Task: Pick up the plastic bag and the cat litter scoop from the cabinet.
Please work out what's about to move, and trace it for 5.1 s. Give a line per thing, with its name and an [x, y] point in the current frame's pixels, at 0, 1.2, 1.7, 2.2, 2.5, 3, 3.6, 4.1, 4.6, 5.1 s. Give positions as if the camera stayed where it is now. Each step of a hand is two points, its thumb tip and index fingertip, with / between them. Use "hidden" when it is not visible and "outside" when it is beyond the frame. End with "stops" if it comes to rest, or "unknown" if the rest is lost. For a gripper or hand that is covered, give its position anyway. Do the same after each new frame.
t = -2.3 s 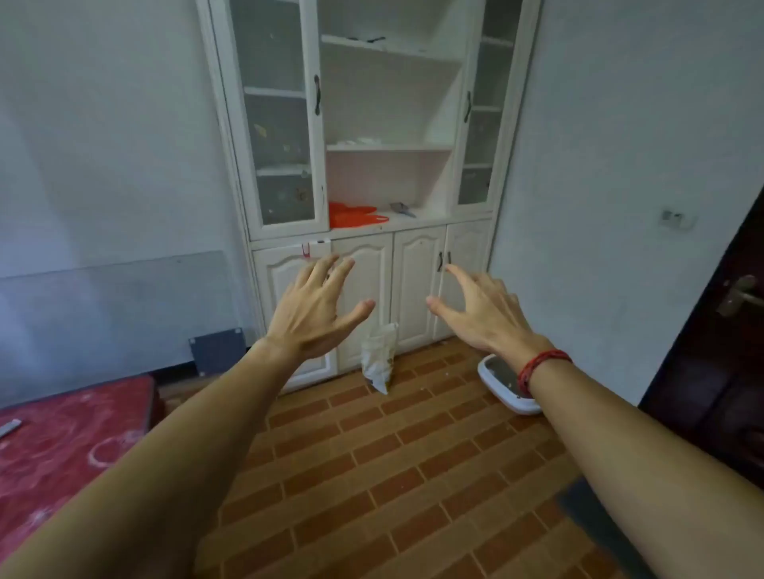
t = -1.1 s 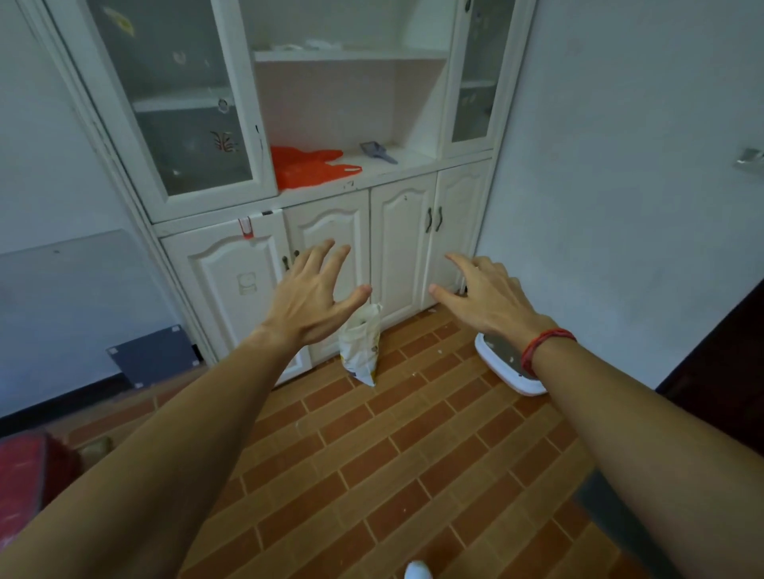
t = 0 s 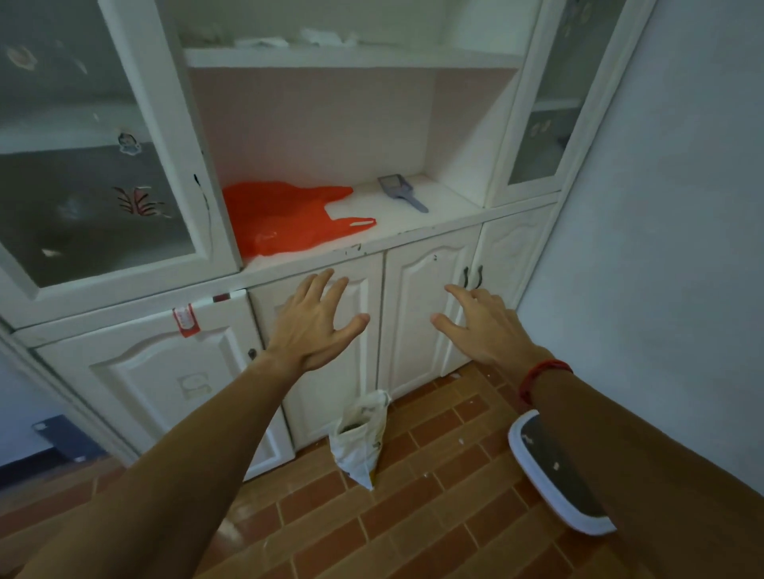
red plastic bag: [282, 217] [282, 217] [282, 217] [282, 217] [280, 200] [283, 203] [300, 199] [325, 199] [372, 198] [439, 227]
lavender slotted cat litter scoop: [401, 191] [401, 191] [401, 191] [401, 191] [401, 191] [399, 188] [405, 174] [418, 166] [471, 182] [569, 242]
left hand: [364, 314]/[341, 279] [363, 200]/[339, 188] [348, 221]/[322, 195] [333, 229]/[311, 198] [324, 231]/[299, 199] [315, 219]/[304, 214] [323, 197]/[315, 193] [346, 186]/[338, 184] [397, 192]/[392, 188] [470, 235]/[474, 228]
right hand: [435, 314]/[449, 284] [402, 195]/[405, 186] [392, 193]/[396, 185] [394, 188]/[398, 183] [403, 192]/[411, 186] [407, 197]/[414, 198] [423, 189]/[425, 185] [437, 179]/[442, 178] [488, 196]/[493, 198] [581, 263]/[591, 271]

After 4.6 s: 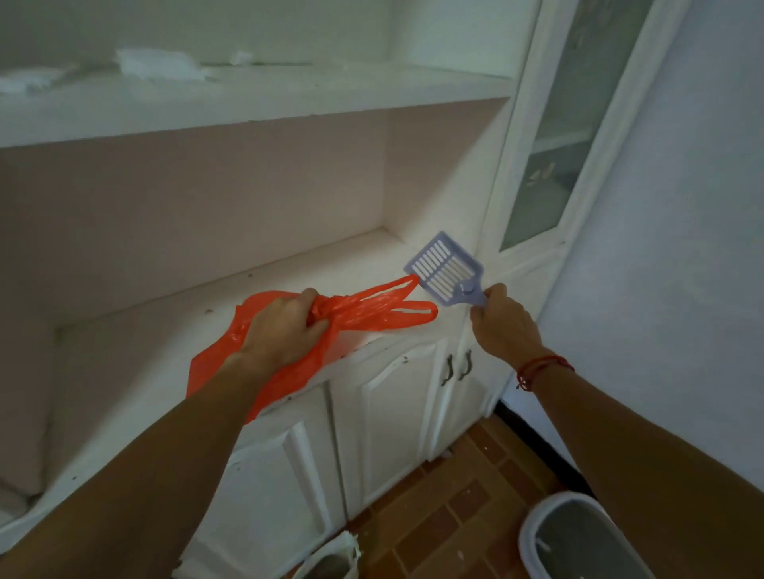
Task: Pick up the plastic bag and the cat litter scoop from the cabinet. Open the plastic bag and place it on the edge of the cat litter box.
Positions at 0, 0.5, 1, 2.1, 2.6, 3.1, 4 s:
red plastic bag: [275, 344] [396, 411] [560, 552] [620, 565] [580, 496] [557, 490] [483, 525]
lavender slotted cat litter scoop: [448, 272] [632, 411] outside outside outside [715, 486] [564, 518]
left hand: [326, 314]/[318, 306] [455, 404]/[460, 383] [636, 552]/[612, 529] [669, 566]/[655, 554] [620, 496]/[607, 492] [597, 479]/[584, 473] [507, 535]/[502, 524]
right hand: [478, 305]/[486, 306] [668, 472]/[689, 487] outside outside outside [755, 530]/outside [578, 542]/[584, 543]

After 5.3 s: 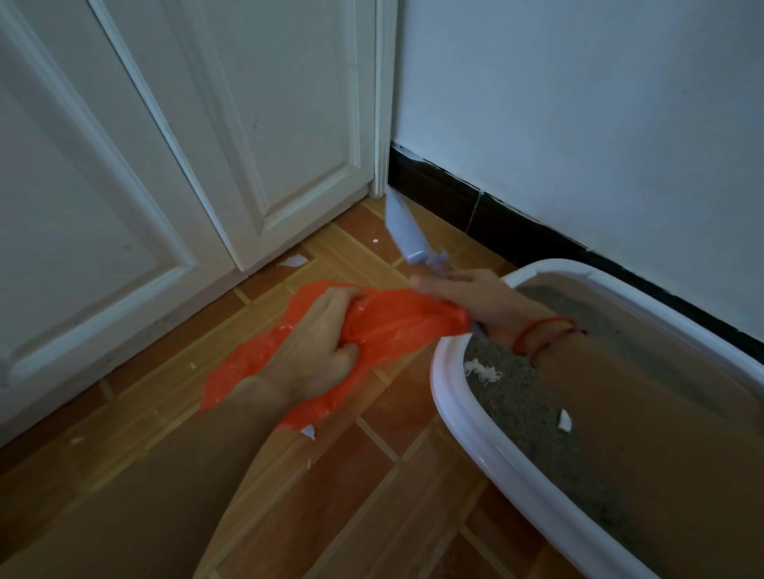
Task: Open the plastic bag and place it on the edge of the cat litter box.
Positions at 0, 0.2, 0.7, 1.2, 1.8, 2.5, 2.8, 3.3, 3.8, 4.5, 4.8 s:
red plastic bag: [334, 334] [334, 326] [382, 336] [379, 343] [376, 325] [374, 337] [379, 345] [400, 346] [380, 347] [379, 373] [381, 367]
lavender slotted cat litter scoop: [411, 235] [390, 258] [421, 248] [464, 217] [477, 189] [454, 249] [447, 262] [469, 211] [480, 182] [455, 203] [464, 207]
left hand: [353, 342]/[371, 298] [356, 352]/[381, 307] [393, 397]/[397, 347] [357, 428]/[343, 413] [374, 367]/[350, 327] [276, 317]/[283, 306] [285, 319]/[290, 313] [400, 363]/[401, 325] [400, 462]/[385, 451] [332, 298]/[331, 298] [357, 324]/[339, 272]
right hand: [405, 287]/[423, 308] [412, 317]/[424, 323] [425, 309]/[428, 316] [448, 297]/[462, 296] [446, 282]/[467, 277] [501, 301]/[503, 285] [527, 294]/[521, 292] [499, 298]/[498, 300] [471, 294]/[484, 298] [480, 311]/[489, 307] [490, 304]/[495, 301]

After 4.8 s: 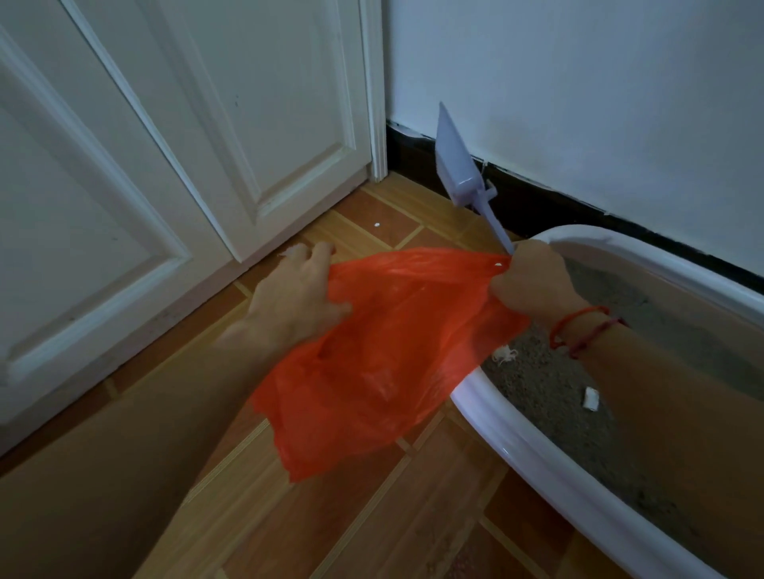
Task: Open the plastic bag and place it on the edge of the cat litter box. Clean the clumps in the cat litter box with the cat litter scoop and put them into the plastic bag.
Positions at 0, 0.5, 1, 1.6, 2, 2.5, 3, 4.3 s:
red plastic bag: [382, 349] [376, 350] [362, 337] [369, 348] [385, 361] [387, 362] [385, 373] [386, 381]
lavender slotted cat litter scoop: [462, 170] [447, 168] [520, 162] [527, 191] [535, 216] [577, 302] [586, 349] [559, 318]
left hand: [353, 304]/[332, 250] [303, 305]/[317, 304] [264, 297]/[276, 296] [335, 309]/[344, 301] [380, 303]/[349, 282] [363, 296]/[367, 297] [374, 320]/[376, 318] [383, 312]/[375, 319]
right hand: [498, 275]/[503, 271] [436, 256]/[470, 274] [535, 210]/[516, 247] [553, 251]/[552, 276] [571, 256]/[563, 275] [625, 318]/[625, 324] [633, 347]/[650, 353] [604, 342]/[599, 335]

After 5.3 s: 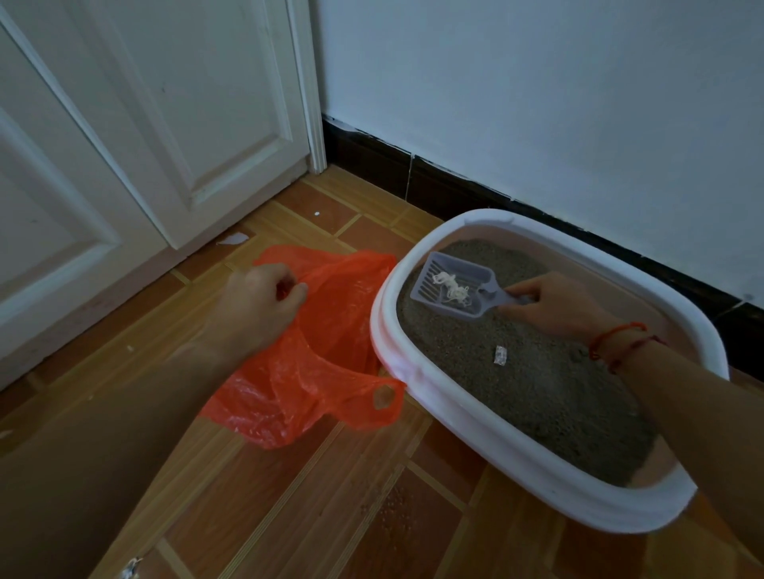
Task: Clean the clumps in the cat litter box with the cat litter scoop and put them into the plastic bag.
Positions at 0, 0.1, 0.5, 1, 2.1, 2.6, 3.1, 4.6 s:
red plastic bag: [310, 344] [309, 344] [304, 341] [287, 343] [317, 345] [325, 351] [320, 347] [320, 346]
lavender slotted cat litter scoop: [458, 288] [453, 286] [392, 291] [325, 307] [543, 322] [554, 363] [508, 352] [497, 312]
left hand: [305, 279]/[299, 290] [305, 278]/[298, 289] [296, 263]/[294, 276] [284, 270]/[284, 281] [323, 285]/[322, 292] [335, 292]/[335, 300] [330, 285]/[331, 293] [330, 288]/[331, 297]
right hand: [498, 303]/[494, 296] [492, 301]/[487, 293] [436, 291]/[436, 289] [367, 269]/[362, 277] [576, 327]/[585, 318] [590, 369]/[594, 365] [533, 362]/[530, 347] [538, 337]/[539, 322]

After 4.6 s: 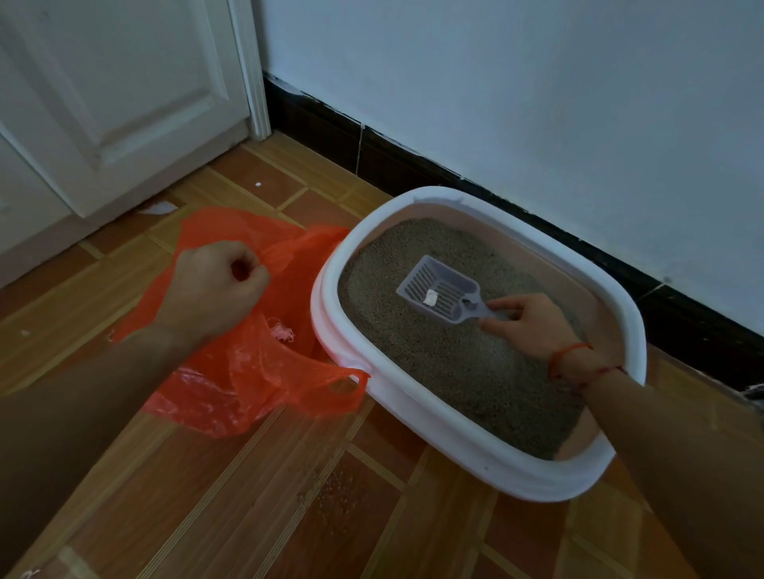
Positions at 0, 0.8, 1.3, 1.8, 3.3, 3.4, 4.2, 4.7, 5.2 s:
red plastic bag: [248, 328] [240, 321] [225, 326] [241, 320] [255, 323] [253, 326] [250, 323] stops
lavender slotted cat litter scoop: [442, 293] [314, 279] [259, 271] [357, 248] [444, 259] [441, 257] [454, 247] [448, 246] [433, 246]
left hand: [260, 265]/[261, 274] [235, 244]/[236, 250] [214, 244]/[217, 252] [237, 248]/[240, 254] [270, 269]/[274, 272] [271, 273]/[274, 274] [266, 263]/[269, 267] [264, 259]/[268, 265] [261, 259]/[265, 264]
right hand: [479, 317]/[481, 303] [360, 265]/[356, 259] [293, 241]/[296, 251] [404, 248]/[403, 250] [462, 275]/[470, 281] [459, 272]/[466, 278] [475, 268]/[482, 265] [477, 270]/[481, 264] [465, 272]/[467, 264]

